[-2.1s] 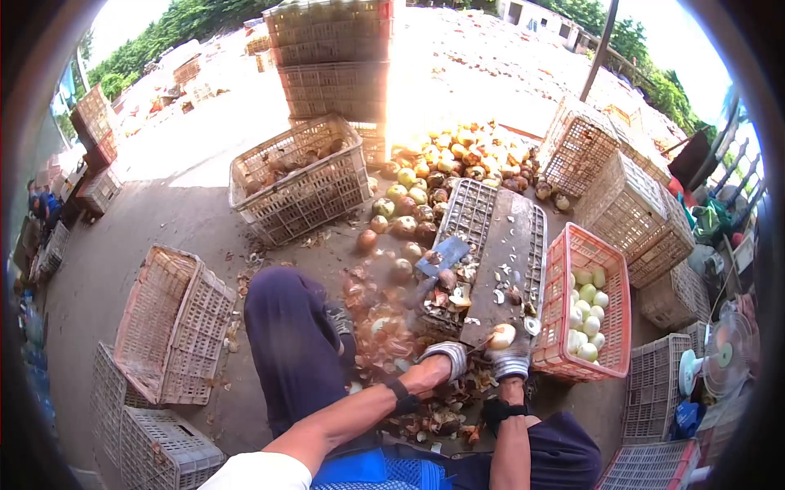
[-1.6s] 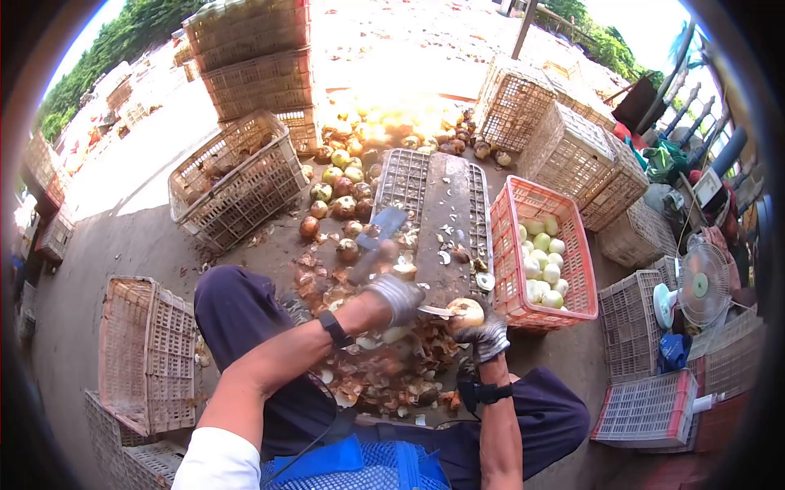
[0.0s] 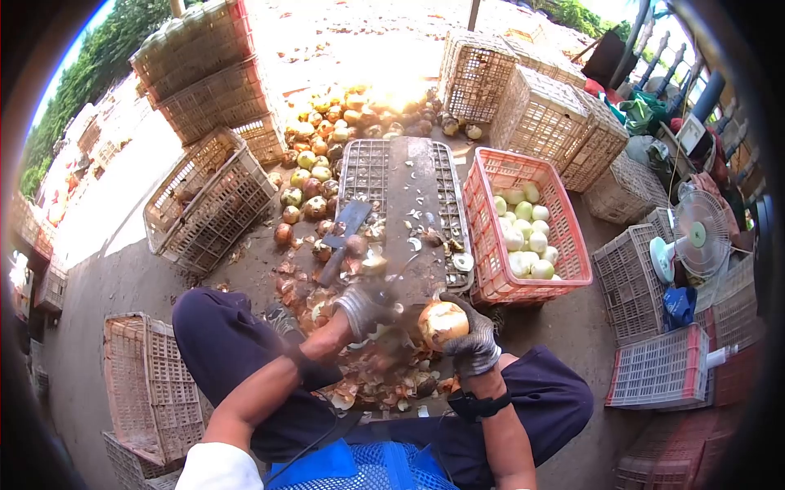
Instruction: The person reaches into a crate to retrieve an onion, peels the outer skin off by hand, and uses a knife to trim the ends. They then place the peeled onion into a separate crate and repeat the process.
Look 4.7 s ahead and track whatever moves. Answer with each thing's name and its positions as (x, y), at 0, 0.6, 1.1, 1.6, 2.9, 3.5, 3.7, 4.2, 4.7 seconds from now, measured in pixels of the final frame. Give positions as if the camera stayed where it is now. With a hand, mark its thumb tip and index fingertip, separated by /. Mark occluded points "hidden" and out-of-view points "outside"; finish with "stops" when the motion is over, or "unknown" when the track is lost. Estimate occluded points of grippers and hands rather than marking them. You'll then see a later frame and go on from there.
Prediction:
onion: (443, 323) (437, 309) (446, 311) (451, 310) (465, 313) (455, 321) (455, 319) (430, 344) (444, 332)
small curved knife: hidden hidden (417, 314) (429, 329) hidden (431, 326) (431, 321) hidden hidden
left hand: (399, 320)/(399, 303) (420, 314)/(421, 297) (407, 334)/(404, 323) (401, 346)/(398, 338) (406, 327)/(404, 315) (413, 338)/(411, 330) (414, 337)/(410, 329) (413, 313)/(405, 304) (414, 347)/(408, 340)
right hand: (450, 345)/(441, 300) (457, 319)/(439, 289) (431, 333)/(450, 291) (438, 332)/(462, 289) (482, 328)/(457, 300) (480, 328)/(452, 303) (478, 327)/(452, 301) (426, 359)/(434, 321) (448, 350)/(442, 316)

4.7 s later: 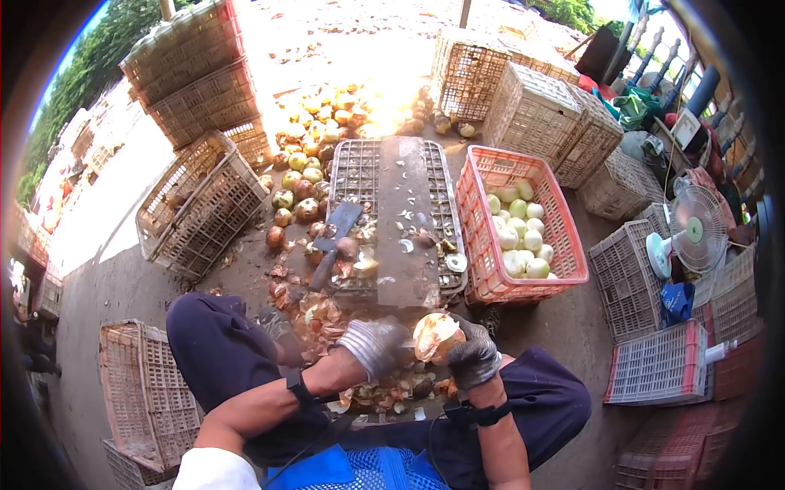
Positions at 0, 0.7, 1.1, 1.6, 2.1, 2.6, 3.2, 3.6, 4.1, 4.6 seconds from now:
onion: (437, 337) (434, 351) (431, 357) (423, 349) (424, 341) (428, 332) (422, 352) (402, 338) (424, 334) (418, 337)
small curved knife: hidden hidden hidden (407, 282) (392, 259) (416, 286) (364, 265) (369, 267) (376, 270) (399, 321)
left hand: (406, 352)/(401, 345) (394, 346)/(400, 334) (391, 356)/(403, 341) (402, 334)/(406, 313) (400, 317)/(395, 303) (412, 333)/(411, 319) (382, 318)/(382, 304) (395, 334)/(394, 306) (401, 334)/(398, 319) (399, 339)/(396, 323)
right hand: (440, 356)/(435, 320) (430, 359)/(433, 329) (454, 367)/(427, 337) (422, 383)/(419, 329) (412, 374)/(426, 316) (407, 359)/(435, 313) (404, 386)/(427, 322) (400, 372)/(420, 307) (415, 357)/(422, 314) (398, 360)/(418, 320)

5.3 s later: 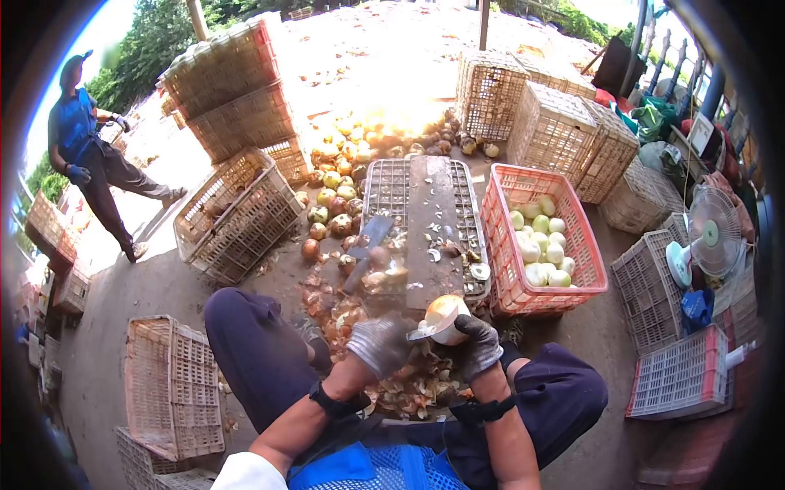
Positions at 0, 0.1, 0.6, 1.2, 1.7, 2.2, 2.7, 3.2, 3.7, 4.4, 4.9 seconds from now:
onion: (448, 320) (445, 322) (435, 330) (425, 332) (432, 334) (436, 341) (433, 345) (426, 347) (424, 351) (432, 334) (440, 335)
small curved knife: (421, 333) (418, 332) hidden hidden hidden (414, 338) (406, 321) hidden hidden hidden (421, 345)
left hand: (413, 341)/(413, 329) (406, 338)/(408, 328) (404, 331)/(402, 312) (402, 330)/(406, 318) (389, 322)/(390, 307) (395, 346)/(398, 336) (413, 343)/(411, 322) (394, 324)/(394, 311) (405, 339)/(406, 322) (408, 341)/(408, 332) (409, 359)/(401, 346)
right hand: (463, 321)/(444, 309) (460, 322)/(442, 310) (433, 328)/(419, 312) (424, 343)/(422, 323) (446, 341)/(429, 319) (454, 344)/(428, 330) (437, 350)/(423, 329) (426, 355)/(418, 332) (421, 368)/(419, 333) (427, 356)/(428, 321) (425, 356)/(435, 318)

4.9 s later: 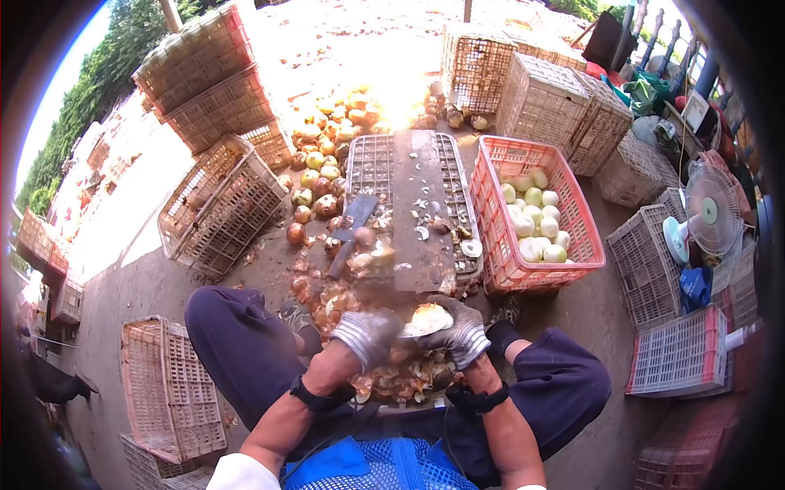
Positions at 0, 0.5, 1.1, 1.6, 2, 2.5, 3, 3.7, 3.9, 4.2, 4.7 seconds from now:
onion: (430, 321) (431, 324) (429, 326) (420, 333) (413, 335) (413, 338) (426, 324) (438, 307) stops
small curved knife: (411, 332) (411, 330) (409, 325) (415, 283) (411, 289) (407, 286) (404, 283) (423, 316) (422, 324) (408, 302) (408, 301)
left hand: (399, 347)/(390, 333) (391, 340)/(387, 331) (391, 336)/(386, 331) (410, 332)/(409, 314) (405, 330)/(403, 311) (372, 307)/(369, 294) (414, 336)/(414, 306) (401, 332)/(401, 322) (402, 335)/(401, 325) (397, 323)/(392, 317) (402, 330)/(392, 321)
right hand: (415, 345)/(424, 302) (413, 353)/(427, 307) (414, 353)/(424, 311) (407, 351)/(415, 318) (397, 365)/(405, 312) (405, 368)/(406, 312) (419, 353)/(428, 293) (451, 315)/(437, 294) (453, 315)/(440, 295) (455, 318)/(440, 294) (448, 320)/(438, 297)

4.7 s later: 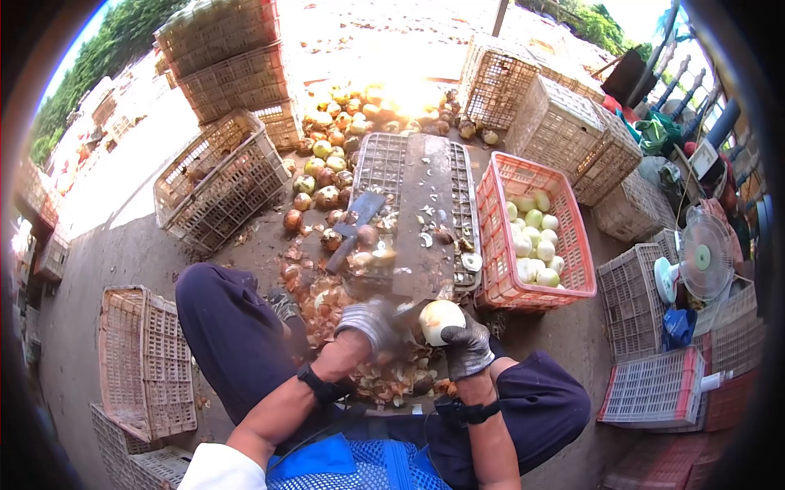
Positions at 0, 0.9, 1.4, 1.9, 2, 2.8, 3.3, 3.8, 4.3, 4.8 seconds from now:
onion: (442, 322) (442, 320) (444, 320) (425, 330) (424, 331) (432, 331) (450, 319) (456, 320) (452, 325) (448, 326)
small curved knife: (408, 307) (419, 330) (411, 308) (395, 282) (392, 275) (418, 304) (432, 320) (431, 307) (429, 334) (421, 324)
left hand: (399, 335)/(390, 325) (399, 341)/(398, 332) (405, 326)/(393, 323) (403, 316)/(403, 297) (394, 304)/(392, 291) (378, 301)/(378, 286) (413, 341)/(412, 337) (420, 337)/(411, 329) (411, 349)/(411, 339) (410, 339)/(402, 332)
right hand: (450, 331)/(439, 307) (456, 327)/(440, 308) (458, 328)/(440, 304) (431, 348)/(425, 304) (433, 351)/(423, 304) (440, 348)/(437, 306) (467, 334)/(452, 304) (466, 337)/(461, 300) (443, 350)/(457, 302) (436, 346)/(454, 305)

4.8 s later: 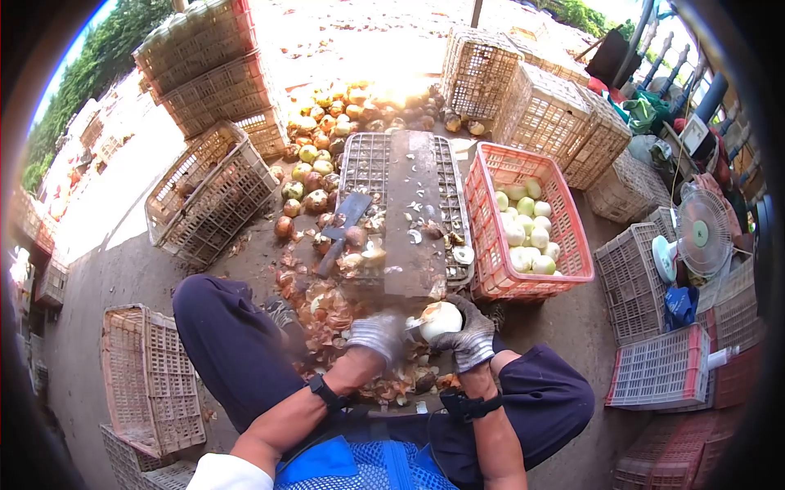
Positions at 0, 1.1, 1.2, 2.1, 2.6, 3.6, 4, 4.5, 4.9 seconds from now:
onion: (440, 322) (424, 333) (422, 334) (429, 314) (451, 310) (452, 313) (454, 312) (453, 315) (437, 321)
small curved knife: (415, 322) (386, 271) (382, 270) (397, 276) (433, 328) (430, 319) (434, 322) (420, 278) (418, 273)
left hand: (404, 338)/(395, 332) (397, 320)/(398, 306) (393, 317)/(394, 304) (408, 339)/(416, 322) (411, 337)/(413, 331) (413, 329)/(409, 327) (412, 334)/(413, 327) (421, 317)/(420, 308) (412, 313)/(413, 306)
right hand: (430, 344)/(446, 301) (431, 359)/(425, 304) (434, 357)/(424, 306) (435, 338)/(439, 292) (459, 326)/(452, 294) (461, 329)/(456, 295) (465, 328)/(456, 298) (457, 329)/(456, 297) (437, 340)/(436, 299)

